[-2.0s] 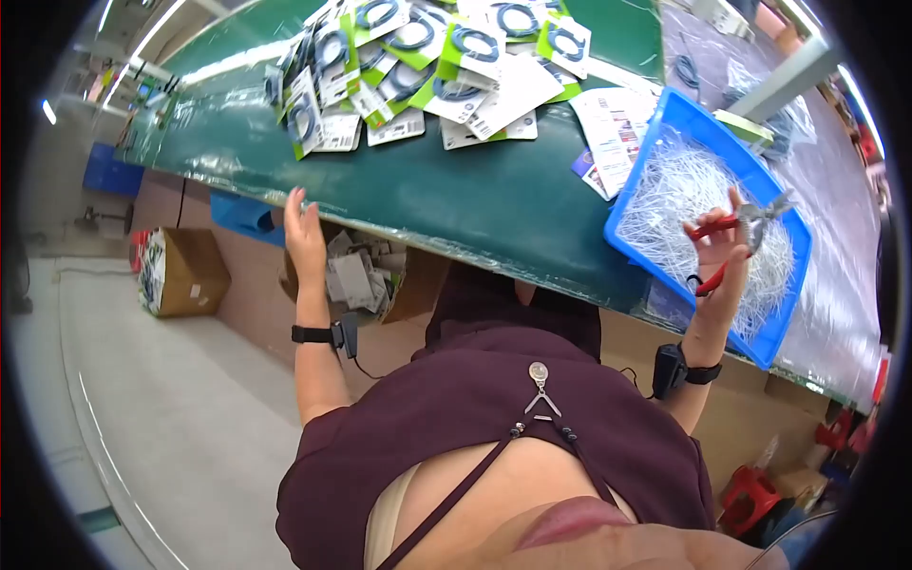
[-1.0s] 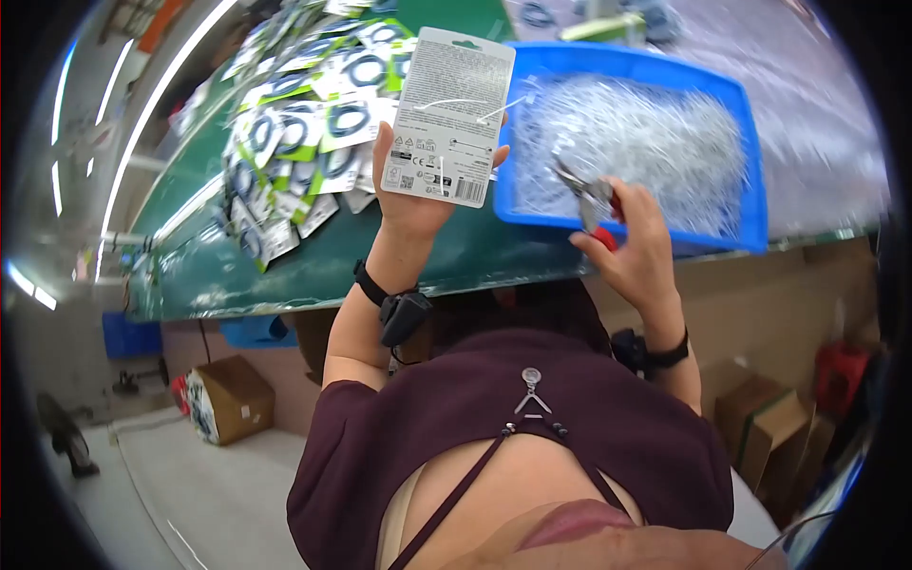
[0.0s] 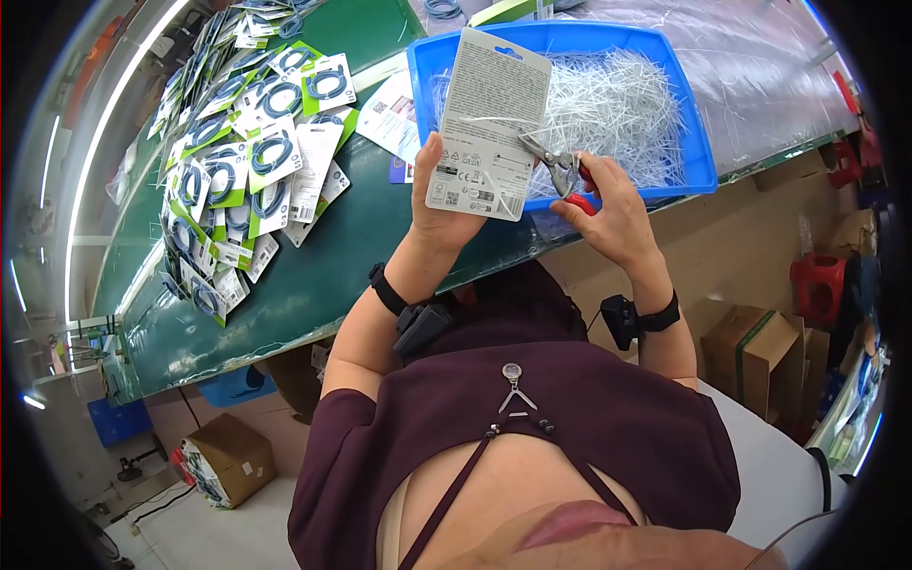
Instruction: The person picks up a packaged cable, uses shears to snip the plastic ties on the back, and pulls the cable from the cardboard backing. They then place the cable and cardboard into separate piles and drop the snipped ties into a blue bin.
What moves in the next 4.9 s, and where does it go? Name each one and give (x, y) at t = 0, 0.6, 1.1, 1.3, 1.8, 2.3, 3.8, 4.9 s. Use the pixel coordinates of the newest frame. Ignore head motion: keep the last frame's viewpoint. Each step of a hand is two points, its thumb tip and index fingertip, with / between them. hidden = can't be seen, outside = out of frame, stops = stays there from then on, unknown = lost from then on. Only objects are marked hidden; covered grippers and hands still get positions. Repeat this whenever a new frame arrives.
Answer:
red-handled metal shears: (564, 170) (573, 171) (567, 172) (555, 164) (547, 168) (547, 171) (554, 194) (489, 171)
blue cable on green-white card: (487, 125) (507, 122) (514, 130) (518, 136) (516, 138) (519, 139) (512, 123) (304, 394)
right hand: (556, 205)/(577, 155) (566, 200)/(593, 158) (564, 207)/(588, 157) (553, 196)/(576, 146) (545, 203)/(564, 152) (544, 202)/(565, 155) (549, 227)/(573, 178) (478, 190)/(474, 152)

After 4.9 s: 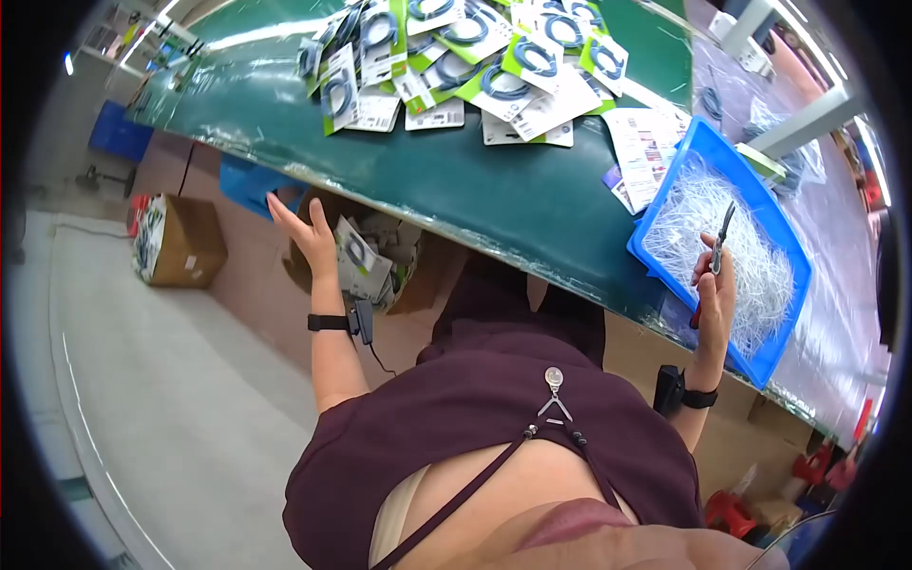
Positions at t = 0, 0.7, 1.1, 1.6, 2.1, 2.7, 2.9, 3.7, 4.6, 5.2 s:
red-handled metal shears: (714, 262) (719, 309) (725, 291) (728, 306) (729, 306) (727, 305) (723, 307) (729, 292) (721, 314) (713, 312)
blue cable on green-white card: (534, 60) (555, 56) (711, 183) (747, 249) (747, 255) (747, 256) (740, 257) (740, 263) (747, 248) (741, 238)
left hand: (314, 202)/(275, 196) (570, 76)/(554, 38) (701, 151)/(723, 168) (736, 224)/(752, 239) (735, 234)/(750, 252) (739, 240)/(748, 249) (733, 235)/(744, 252) (729, 240)/(736, 255) (734, 225)/(743, 238) (729, 215)/(741, 233)
right hand: (709, 269)/(706, 238) (708, 324)/(714, 287) (704, 310)/(739, 289) (709, 322)/(742, 310) (709, 320)/(745, 304) (710, 317)/(738, 307) (708, 320)/(736, 312) (712, 307)/(741, 292) (702, 330)/(736, 312) (696, 326)/(726, 311)

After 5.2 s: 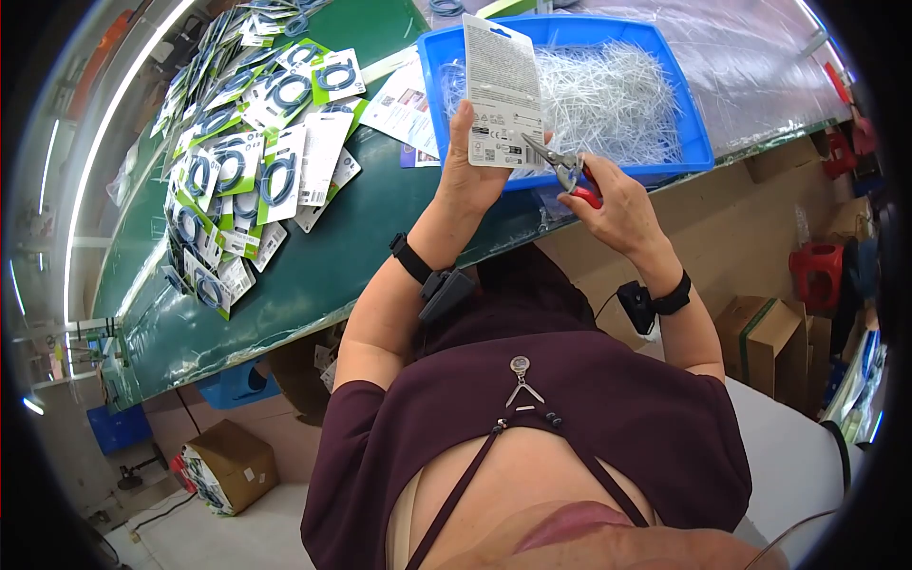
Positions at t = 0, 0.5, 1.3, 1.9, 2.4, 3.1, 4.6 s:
red-handled metal shears: (569, 170) (480, 184) (511, 143) (532, 139) (530, 137) (517, 110) (598, 77)
blue cable on green-white card: (503, 94) (295, 221) (381, 110) (404, 95) (413, 93) (418, 92) (300, 397)
left hand: (460, 98)/(511, 86) (304, 299)/(228, 299) (351, 157)/(366, 134) (409, 137)/(412, 111) (418, 149)/(424, 132) (423, 149)/(415, 125) (272, 408)/(262, 411)
right hand: (565, 198)/(581, 155) (461, 210)/(456, 176) (503, 177)/(514, 117) (532, 169)/(549, 113) (535, 169)/(547, 110) (486, 129)/(494, 106) (613, 62)/(587, 46)

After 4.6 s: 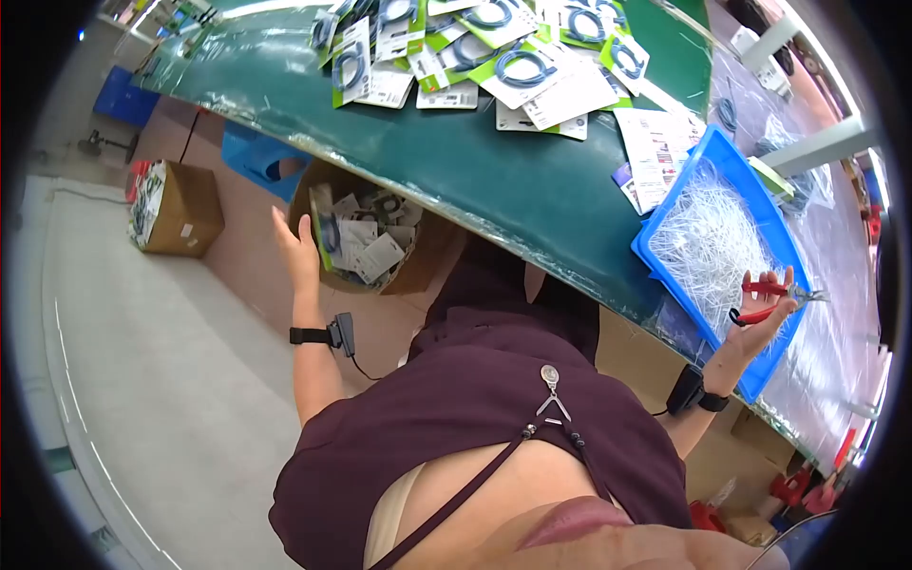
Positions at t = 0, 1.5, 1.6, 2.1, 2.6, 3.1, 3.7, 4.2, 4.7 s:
red-handled metal shears: (777, 295) (737, 300) (737, 299) (727, 305) (734, 300) (726, 304) (719, 315) (711, 315) (761, 328)
blue cable on green-white card: (522, 71) (737, 236) (735, 236) (738, 246) (740, 260) (736, 259) (746, 247) (741, 248) (746, 279)
left hand: (295, 217)/(282, 209) (731, 224)/(737, 260) (731, 226)/(737, 263) (741, 244)/(740, 267) (736, 262)/(736, 275) (736, 267)/(733, 275) (745, 247)/(748, 270) (739, 251)/(741, 270) (729, 295)/(748, 239)
right hand: (795, 304)/(788, 270) (716, 313)/(752, 304) (716, 312)/(751, 302) (712, 315)/(729, 323) (715, 311)/(738, 317) (710, 313)/(727, 325) (700, 326)/(726, 331) (694, 326)/(714, 337) (751, 313)/(754, 297)

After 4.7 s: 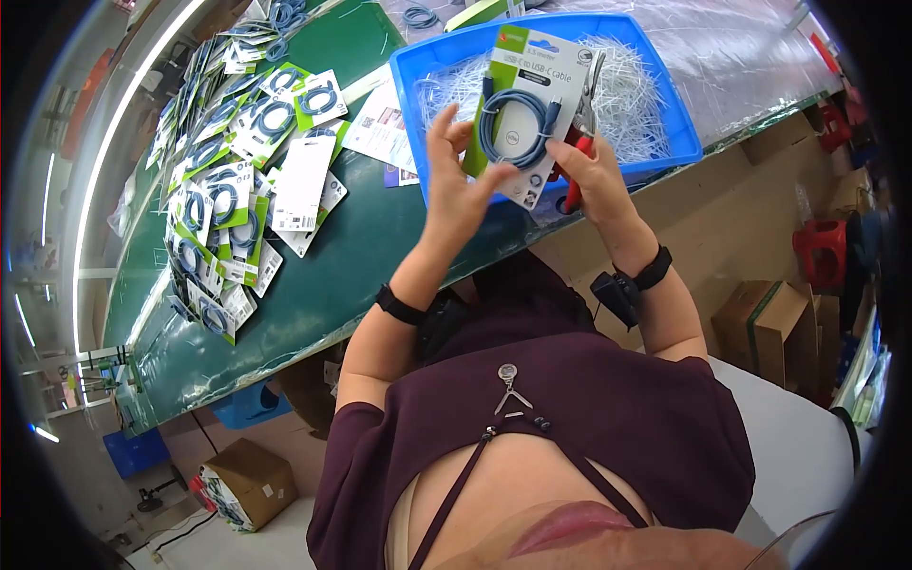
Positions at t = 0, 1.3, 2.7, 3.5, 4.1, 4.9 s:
red-handled metal shears: (583, 125) (523, 154) (481, 128) (463, 126) (543, 98) (568, 131)
blue cable on green-white card: (524, 114) (399, 112) (413, 153) (401, 143) (233, 371) hidden
left hand: (512, 156)/(465, 101) (458, 160)/(437, 124) (471, 177)/(473, 157) (456, 164)/(454, 139) (264, 369)/(250, 362) (278, 209)/(265, 205)
right hand: (549, 136)/(545, 116) (520, 182)/(544, 128) (487, 149)/(494, 118) (475, 146)/(470, 107) (532, 106)/(527, 67) (600, 112)/(528, 118)

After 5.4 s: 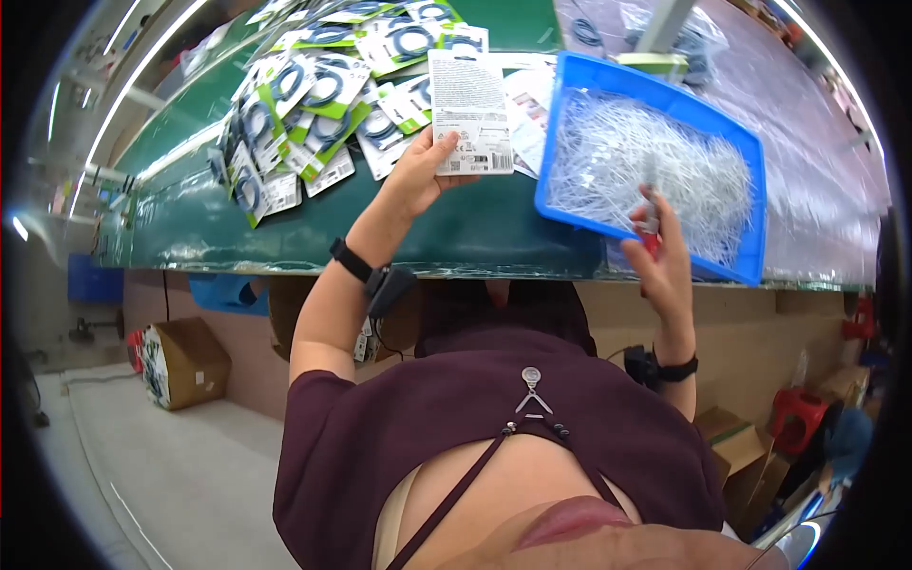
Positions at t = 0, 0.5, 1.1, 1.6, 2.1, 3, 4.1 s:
red-handled metal shears: (651, 221) (650, 207) (659, 218) (660, 214) (654, 219) (655, 227) (670, 220)
blue cable on green-white card: (472, 113) (600, 153) (620, 158) (638, 177) (628, 179) (632, 156) (605, 120)
left hand: (455, 133)/(467, 130) (582, 183)/(585, 164) (603, 181)/(603, 175) (621, 199)/(622, 193) (608, 209)/(615, 195) (601, 167)/(624, 166) (611, 154)/(598, 126)
right hand: (623, 242)/(648, 192) (641, 239)/(674, 200) (659, 245)/(682, 212) (661, 243)/(681, 203) (657, 246)/(674, 214) (658, 256)/(676, 219) (663, 246)/(695, 212)

